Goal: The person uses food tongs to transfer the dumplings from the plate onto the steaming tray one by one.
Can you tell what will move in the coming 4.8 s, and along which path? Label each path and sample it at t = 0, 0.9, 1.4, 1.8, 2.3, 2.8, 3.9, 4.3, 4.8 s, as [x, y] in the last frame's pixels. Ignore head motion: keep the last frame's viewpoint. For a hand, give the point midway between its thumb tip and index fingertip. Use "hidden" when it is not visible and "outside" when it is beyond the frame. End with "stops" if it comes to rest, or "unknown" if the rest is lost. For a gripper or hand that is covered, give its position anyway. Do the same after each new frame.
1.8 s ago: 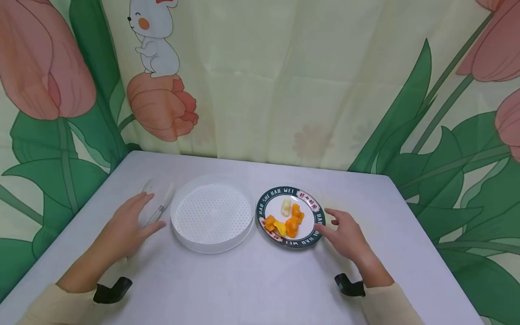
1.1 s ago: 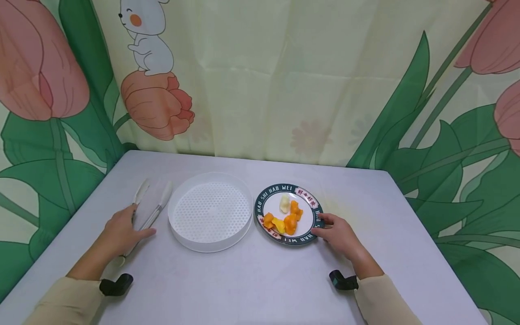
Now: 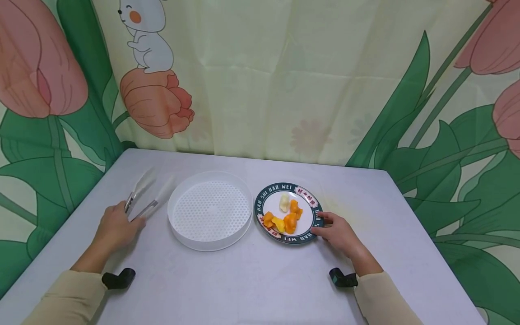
metal tongs with white tips: [141, 204] [175, 203] [209, 223] [229, 224] [239, 224] [246, 225] [238, 212] [241, 220] [247, 223]
left hand: [135, 214] [170, 208] [207, 225] [225, 228] [235, 227] [242, 228] [236, 216] [238, 224] [244, 227]

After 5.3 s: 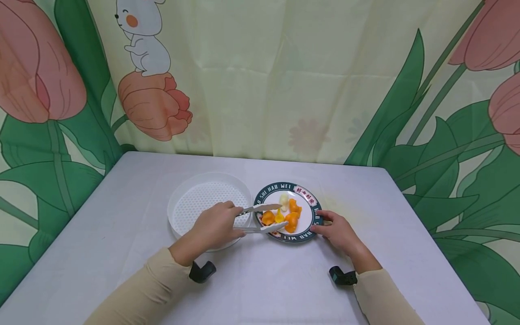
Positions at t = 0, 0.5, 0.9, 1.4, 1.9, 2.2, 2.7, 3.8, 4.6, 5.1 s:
metal tongs with white tips: [247, 220] [246, 220] [248, 219] [246, 216] [222, 201] [202, 197] [186, 199] [183, 198] [224, 215] [236, 223]
yellow dumpling: [279, 218] [279, 216] [281, 213] [282, 208] [262, 187] [240, 179] [222, 182] [216, 184] stops
left hand: [245, 226] [244, 226] [247, 225] [244, 221] [220, 207] [199, 202] [185, 204] [182, 203] [223, 220] [236, 230]

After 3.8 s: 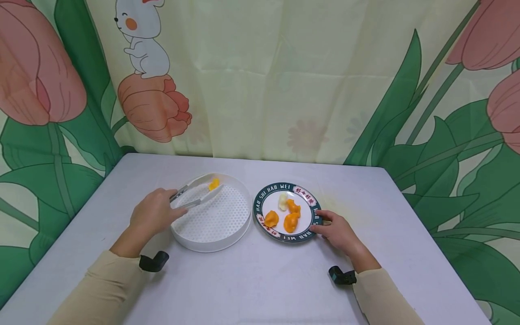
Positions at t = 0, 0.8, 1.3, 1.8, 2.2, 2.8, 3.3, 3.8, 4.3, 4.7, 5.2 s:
metal tongs with white tips: [183, 199] [223, 215] [235, 223] [242, 226] [249, 229] [248, 226] [246, 224] [233, 207] [205, 195] [198, 196] [199, 199]
orange dumpling: [271, 219] [271, 219] [271, 219] [271, 219] [274, 223] [274, 222] [275, 219] [266, 196] [236, 181] [226, 181] [227, 186]
left hand: [182, 204] [222, 220] [235, 230] [241, 234] [246, 236] [246, 234] [246, 230] [233, 212] [207, 200] [198, 199] [198, 203]

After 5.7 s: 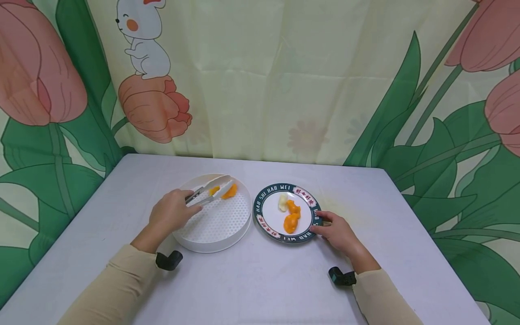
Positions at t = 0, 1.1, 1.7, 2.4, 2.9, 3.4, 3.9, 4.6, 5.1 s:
metal tongs with white tips: [199, 198] [242, 218] [255, 229] [253, 226] [257, 227] [248, 220] [224, 207] [200, 204] [205, 209]
orange dumpling: [291, 224] [291, 224] [291, 224] [288, 218] [287, 219] [283, 208] [260, 191] [233, 186] [235, 195]
left hand: [198, 202] [241, 224] [254, 235] [250, 233] [256, 235] [248, 227] [223, 213] [196, 210] [202, 216]

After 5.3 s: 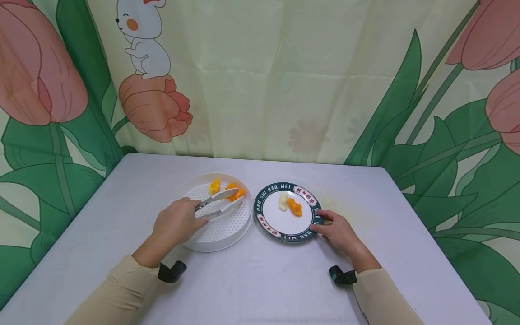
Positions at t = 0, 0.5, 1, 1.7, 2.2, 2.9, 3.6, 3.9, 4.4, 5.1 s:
metal tongs with white tips: [207, 209] [208, 206] [210, 204] [246, 212] [264, 213] [266, 211] [267, 209] [268, 208] [260, 209] [266, 209]
left hand: [205, 216] [205, 212] [210, 209] [245, 219] [264, 219] [264, 218] [265, 216] [265, 216] [257, 217] [263, 218]

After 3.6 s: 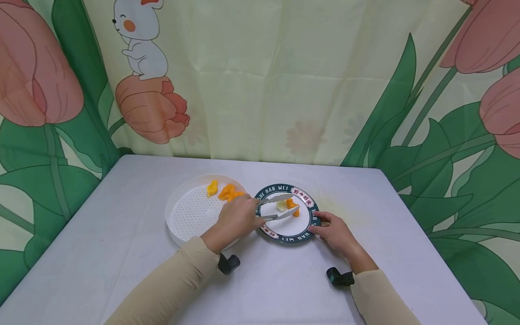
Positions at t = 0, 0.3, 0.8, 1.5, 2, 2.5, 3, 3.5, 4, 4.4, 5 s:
metal tongs with white tips: [265, 210] [266, 209] [257, 211] [263, 210] [261, 209] [262, 213] [265, 215] [265, 215] [261, 213] [246, 208] [194, 205]
orange dumpling: [292, 207] [292, 207] [292, 207] [292, 206] [288, 203] [292, 212] [292, 211] [293, 213] [294, 209] [283, 200] [235, 190]
left hand: [263, 217] [263, 218] [255, 219] [261, 220] [258, 218] [260, 221] [263, 225] [262, 223] [261, 218] [244, 214] [192, 210]

